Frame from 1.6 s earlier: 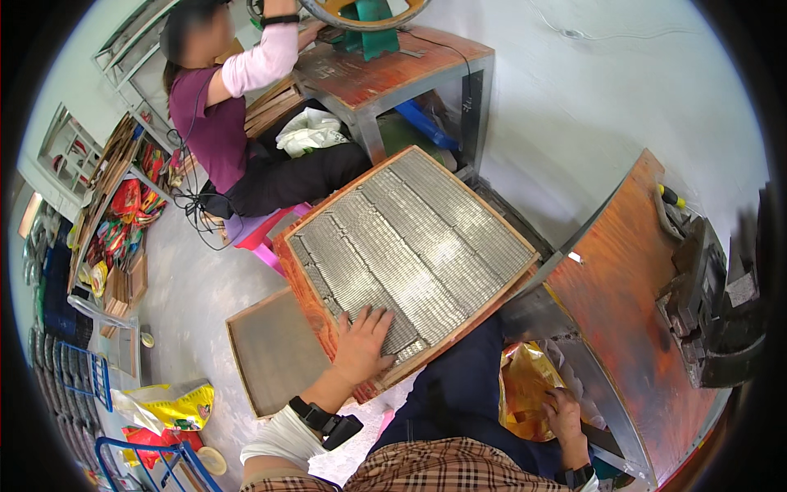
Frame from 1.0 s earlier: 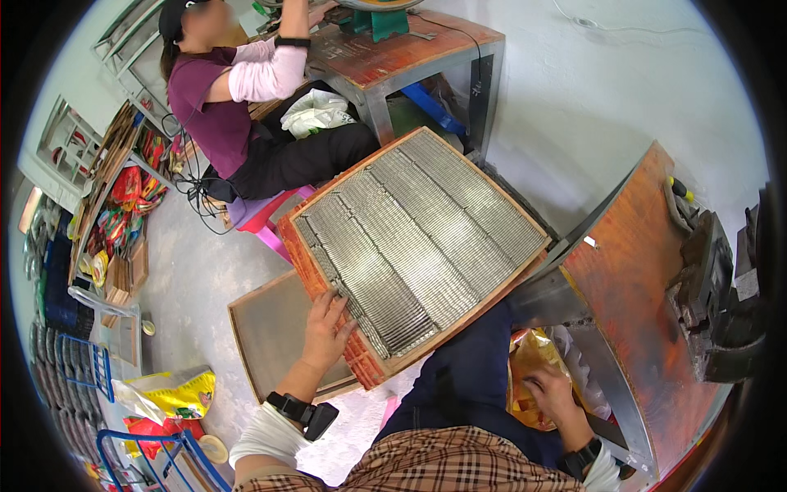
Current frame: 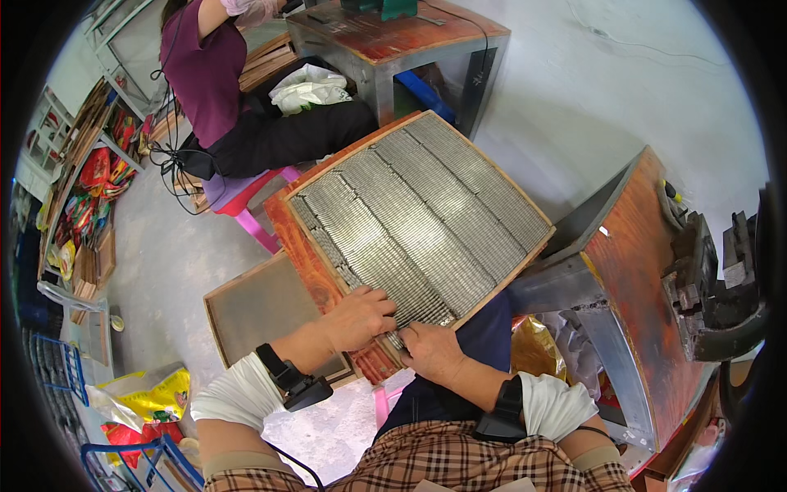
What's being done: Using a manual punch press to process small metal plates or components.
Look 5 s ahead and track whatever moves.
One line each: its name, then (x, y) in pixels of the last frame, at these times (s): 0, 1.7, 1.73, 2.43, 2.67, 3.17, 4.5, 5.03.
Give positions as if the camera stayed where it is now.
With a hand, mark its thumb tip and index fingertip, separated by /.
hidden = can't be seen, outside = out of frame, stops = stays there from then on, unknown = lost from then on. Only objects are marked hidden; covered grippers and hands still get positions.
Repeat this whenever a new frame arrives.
stack of small metal strips: (406, 332) (434, 327) (435, 326) (425, 319) (426, 318) (433, 325) (423, 315) (539, 269)
gold foil bag: (537, 352) (537, 352) (537, 352) (537, 352) (537, 352) (537, 352) (538, 366) (545, 369)
left hand: (379, 334)/(388, 327) (414, 335)/(419, 313) (415, 336)/(420, 314) (409, 333)/(412, 310) (416, 336)/(417, 314) (417, 334)/(412, 310) (408, 336)/(400, 315) (520, 293)/(499, 263)
right hand: (402, 353)/(404, 338) (510, 352)/(512, 344) (510, 354)/(512, 346) (436, 324)/(436, 320) (439, 322)/(439, 317) (481, 334)/(485, 326) (516, 368)/(521, 363) (537, 373)/(542, 368)

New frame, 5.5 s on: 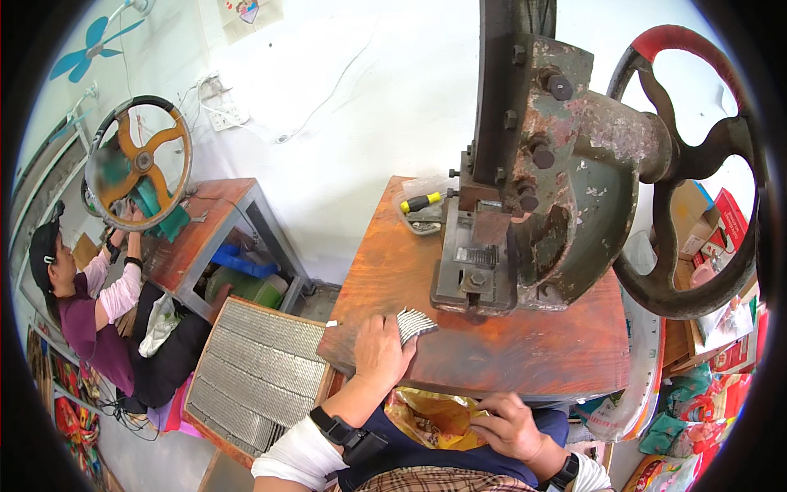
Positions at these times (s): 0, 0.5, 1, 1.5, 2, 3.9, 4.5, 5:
stack of small metal strips: (414, 325) (453, 241) (468, 259) (476, 258) (472, 258) (479, 263) (476, 255) (427, 252)
left hand: (411, 341)/(395, 318) (462, 258)/(438, 253) (449, 243)/(454, 235) (455, 252)/(461, 227) (450, 257)/(455, 231) (459, 255)/(465, 229) (496, 272)/(464, 231) (436, 268)/(417, 255)
right hand: (473, 430)/(473, 421) (505, 380)/(508, 371) (505, 378)/(509, 369) (474, 275)/(501, 247) (566, 268)/(580, 250) (751, 262)/(742, 256) unknown

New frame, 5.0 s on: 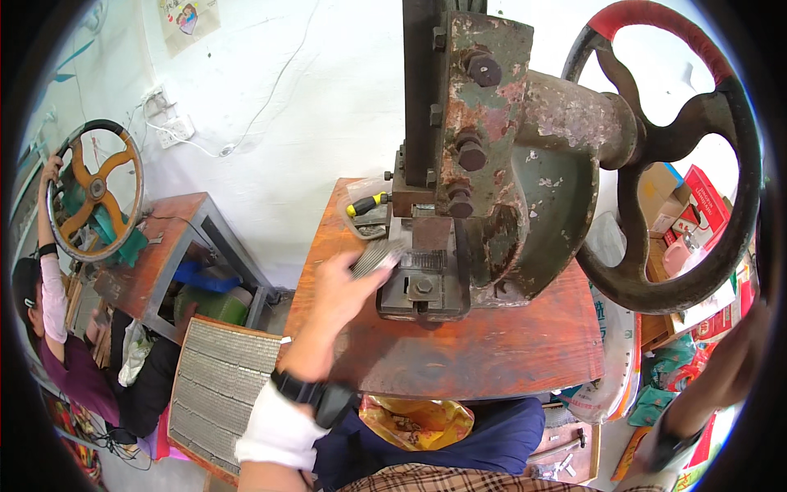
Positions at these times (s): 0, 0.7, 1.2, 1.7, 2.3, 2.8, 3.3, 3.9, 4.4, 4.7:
stack of small metal strips: (375, 257) (396, 355) (374, 357) (404, 427) hidden hidden hidden hidden hidden hidden
gold foil bag: (416, 422) (416, 422) (416, 422) (416, 422) (395, 420) (395, 421) (398, 420) stops
left hand: (386, 274)/(366, 261) (401, 373)/(374, 327) (366, 347)/(380, 354) (407, 416)/(396, 413) (281, 465)/(246, 446) (265, 458)/(249, 449) (265, 455)/(242, 448) (280, 465)/(255, 453) (272, 459)/(248, 447) (272, 461)/(248, 448)

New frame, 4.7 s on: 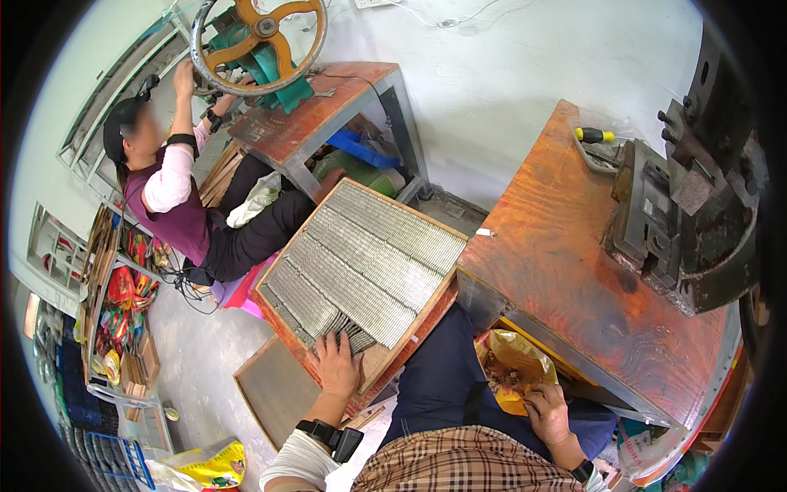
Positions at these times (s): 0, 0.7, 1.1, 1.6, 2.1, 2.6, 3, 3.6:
stack of small metal strips: (354, 338) (339, 334) (617, 205) (648, 214) (641, 215) (640, 221) (653, 222) (651, 227)
left hand: (359, 356)/(342, 333) (348, 348)/(334, 337) (617, 231)/(592, 208) (651, 202)/(647, 190) (622, 201)/(638, 176) (620, 206)/(629, 178) (631, 211)/(644, 187) (631, 213)/(636, 184)
right hand: (527, 407)/(529, 400) (526, 406)/(528, 399) (541, 407)/(544, 400) (548, 417)/(555, 408) (658, 273)/(682, 250) unknown

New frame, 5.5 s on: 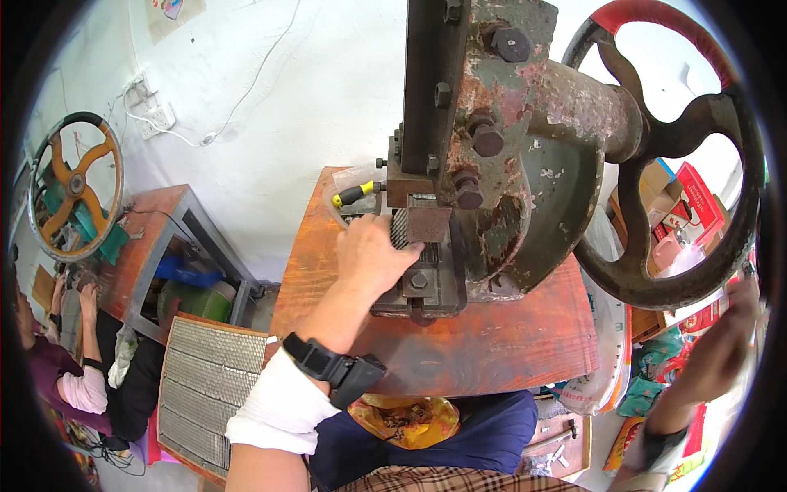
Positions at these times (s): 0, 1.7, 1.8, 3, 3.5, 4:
left hand: (427, 246)/(407, 225) (302, 434)/(290, 428) (273, 439)/(256, 431) (252, 455)/(242, 449) (259, 457)/(251, 455) (257, 483)/(253, 468)

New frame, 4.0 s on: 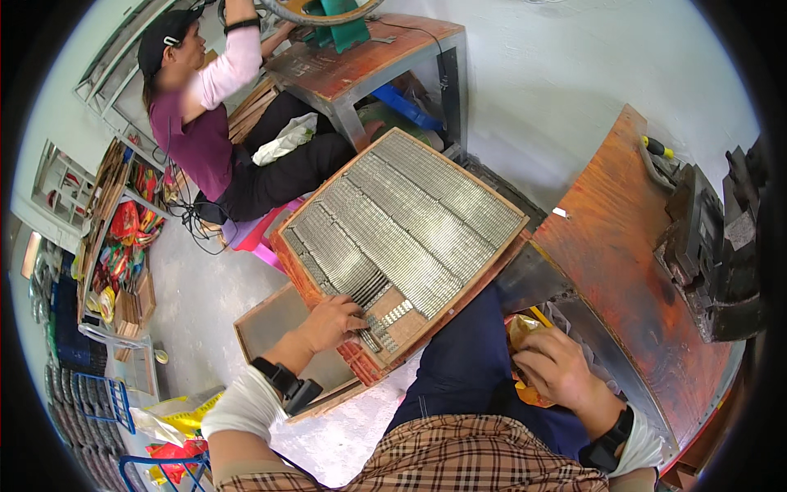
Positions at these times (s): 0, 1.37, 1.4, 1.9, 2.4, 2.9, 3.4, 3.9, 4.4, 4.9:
bundle of small metal strips: (373, 337) (389, 332) (390, 334) (393, 330) (383, 327) (385, 343) (383, 342) (383, 345) (380, 344) (388, 333)
left hand: (355, 341)/(366, 324) (365, 338)/(368, 334) (367, 339)/(369, 334) (386, 347)/(388, 330) (384, 340)/(378, 316) (347, 321)/(349, 311) (349, 316)/(347, 312) (373, 341)/(373, 331) (362, 341)/(364, 328) (390, 321)/(386, 309)
right hand: (523, 364)/(522, 357) (404, 335)/(402, 323) (403, 337)/(400, 321) (402, 326)/(399, 318) (395, 332)/(386, 319) (400, 344)/(392, 337) (398, 343)/(390, 336) (397, 345)/(390, 340) (395, 344)/(384, 338) (408, 342)/(398, 335)

